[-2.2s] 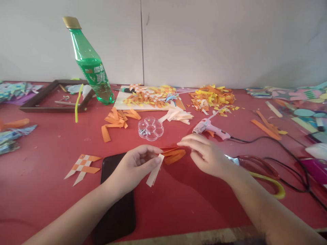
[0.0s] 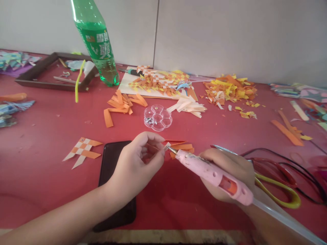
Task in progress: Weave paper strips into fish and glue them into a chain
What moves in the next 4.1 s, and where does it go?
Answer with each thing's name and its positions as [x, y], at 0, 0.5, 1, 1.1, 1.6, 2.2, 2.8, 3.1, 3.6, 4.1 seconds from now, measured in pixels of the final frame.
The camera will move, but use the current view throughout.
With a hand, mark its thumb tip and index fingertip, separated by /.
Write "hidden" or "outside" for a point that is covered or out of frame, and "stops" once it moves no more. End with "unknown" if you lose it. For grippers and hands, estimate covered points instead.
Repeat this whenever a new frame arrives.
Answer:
pink hot glue gun: [213, 175] [213, 176] [214, 175] [214, 175] [215, 175] [216, 160] [217, 126] [221, 129] stops
cream paper strip: [159, 151] [155, 153] [155, 154] [155, 154] [156, 153] [158, 153] [164, 149] [165, 149] [165, 148] [166, 152]
orange folded paper strip: [175, 156] [175, 156] [175, 156] [175, 156] [175, 156] [175, 156] [175, 156] [175, 156] [186, 157] [203, 164]
left hand: [163, 151]/[161, 145] [162, 152]/[162, 146] [161, 152]/[162, 147] [162, 153]/[162, 147] [163, 151]/[162, 146] [165, 150]/[162, 146] [166, 147]/[161, 146] [170, 148]/[163, 146] [171, 146]/[163, 144] [172, 151]/[168, 148]
right hand: [205, 166]/[204, 166] [205, 166]/[206, 168] [205, 166]/[208, 169] [205, 166]/[207, 169] [206, 165]/[209, 169] [207, 154]/[211, 157] [224, 128]/[222, 130] [209, 138]/[206, 137] [200, 168]/[195, 175] [205, 160]/[202, 162]

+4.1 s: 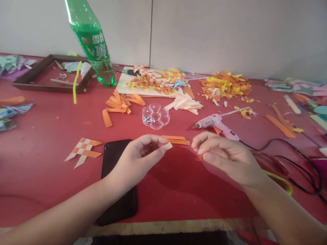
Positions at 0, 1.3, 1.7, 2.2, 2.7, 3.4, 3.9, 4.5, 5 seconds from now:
cream paper strip: [165, 148] [166, 165] [165, 166] [165, 167] [167, 160] [166, 165] [167, 166] [166, 175] [166, 169]
orange folded paper strip: [198, 157] [175, 155] [173, 153] [173, 154] [174, 153] [176, 152] [176, 154] [184, 160] [184, 160]
left hand: [170, 147]/[166, 144] [169, 154]/[169, 152] [171, 155]/[169, 153] [171, 157]/[169, 152] [171, 156]/[170, 155] [173, 152]/[171, 155] [173, 152]/[172, 157] [175, 157]/[172, 165] [174, 157]/[171, 164]
right hand: [201, 154]/[198, 155] [175, 153]/[178, 144] [174, 152]/[181, 151] [173, 154]/[180, 152] [173, 153]/[181, 152] [178, 152]/[178, 156] [177, 155]/[178, 157] [176, 161]/[178, 167] [176, 161]/[175, 167]

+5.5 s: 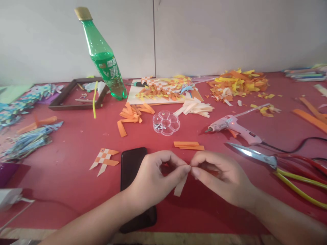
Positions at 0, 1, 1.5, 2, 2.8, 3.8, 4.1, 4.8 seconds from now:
cream paper strip: [181, 184] [187, 176] [184, 184] [200, 162] [201, 165] [201, 168] [199, 165] [194, 167]
orange folded paper strip: [198, 168] [194, 161] [198, 169] [197, 165] [199, 179] [202, 183] [197, 178] [200, 182]
left hand: [189, 165]/[185, 174] [185, 165]/[185, 154] [185, 166]/[189, 157] [188, 163]/[187, 164] [194, 171]/[190, 175] [191, 170]/[191, 172] [194, 170]/[191, 172] [189, 160]/[177, 160]
right hand: [192, 166]/[194, 175] [198, 156]/[195, 156] [191, 173]/[190, 162] [199, 163]/[195, 166] [199, 170]/[199, 177] [197, 170]/[198, 178] [196, 169]/[193, 173] [193, 170]/[193, 177]

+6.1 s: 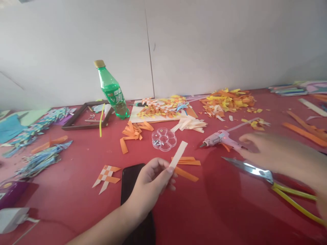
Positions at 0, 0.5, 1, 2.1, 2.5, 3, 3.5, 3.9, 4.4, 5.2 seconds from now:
pink hot glue gun: [222, 139] [229, 134] [222, 160] [209, 178] [210, 177] [208, 178] [209, 178] [209, 178] [233, 124] [230, 142]
cream paper strip: [174, 162] [169, 158] [169, 156] [171, 157] [171, 156] [171, 156] [171, 157] [171, 157] [165, 154] [164, 152]
orange folded paper strip: [186, 175] [183, 172] [177, 165] [179, 172] [178, 171] [178, 172] [178, 173] [177, 172] [175, 167] [174, 168]
left hand: [173, 165]/[170, 173] [169, 160]/[165, 170] [167, 159]/[167, 163] [168, 162]/[166, 164] [167, 163]/[166, 165] [167, 163]/[166, 166] [167, 163]/[166, 166] [167, 163]/[165, 165] [163, 159]/[161, 160] [161, 157]/[158, 158]
right hand: [235, 147]/[240, 146] [235, 140]/[241, 140] [210, 162]/[203, 162] [209, 171]/[206, 173] [211, 172]/[209, 174] [210, 170]/[210, 175] [210, 169]/[211, 175] [212, 169]/[213, 177] [228, 138]/[240, 148] [196, 156]/[192, 152]

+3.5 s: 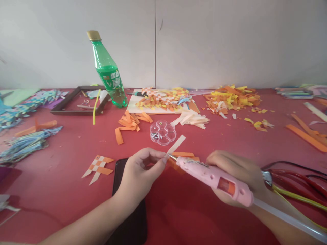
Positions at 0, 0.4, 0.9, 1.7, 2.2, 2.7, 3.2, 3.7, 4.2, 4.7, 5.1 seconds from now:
pink hot glue gun: [214, 178] [214, 178] [245, 120] [237, 139] stops
cream paper strip: [171, 151] [170, 151] [164, 148] [164, 145] [168, 149] [174, 153] [179, 162] [178, 161] [178, 164] stops
orange folded paper strip: [176, 168] [176, 167] [174, 162] [173, 163] [177, 168] [179, 172] [178, 177] [177, 178] [178, 179] [181, 179] [183, 180]
orange folded paper strip: [183, 154] [183, 154] [183, 154] [183, 154] [193, 144] [200, 150] [205, 154] [206, 161] [204, 164] [198, 160] [201, 165]
left hand: [166, 158]/[164, 161] [165, 157]/[163, 159] [162, 153]/[159, 154] [160, 150]/[156, 152] [164, 152]/[162, 155] [166, 157]/[165, 159] [168, 165]/[170, 165] [166, 164]/[169, 164] [168, 166]/[172, 166] [171, 164]/[171, 164] [173, 165]/[172, 167]
right hand: [212, 166]/[212, 173] [213, 167]/[214, 175] [233, 136]/[245, 147] [196, 152]/[192, 147] [200, 149]/[194, 142] [202, 153]/[199, 150] [206, 147]/[201, 139] [203, 151]/[212, 151] [201, 157]/[215, 156] [198, 158]/[192, 152] [194, 160]/[195, 169]

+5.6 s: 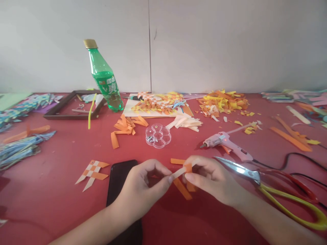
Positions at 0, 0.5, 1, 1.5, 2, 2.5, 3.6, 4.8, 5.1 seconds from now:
cream paper strip: [176, 174] [178, 171] [179, 170] [180, 170] [181, 169] [182, 170] [182, 177] [173, 189] [174, 188]
orange folded paper strip: [182, 189] [182, 185] [185, 185] [186, 187] [184, 186] [185, 189] [183, 195] [184, 198] [184, 193]
orange folded paper strip: [190, 175] [188, 168] [184, 170] [183, 172] [184, 178] [185, 180] [184, 186] [184, 189] [185, 185]
left hand: [172, 175]/[168, 179] [172, 174]/[168, 178] [172, 175]/[167, 169] [172, 175]/[167, 172] [172, 176]/[167, 173] [174, 178]/[169, 174] [179, 180]/[175, 189] [182, 183]/[176, 191] [178, 174]/[175, 187]
right hand: [184, 173]/[185, 178] [185, 166]/[185, 174] [182, 171]/[180, 178] [183, 170]/[182, 182] [183, 174]/[180, 182] [183, 176]/[180, 185] [181, 186]/[186, 194] [183, 188]/[192, 199] [182, 183]/[191, 193]

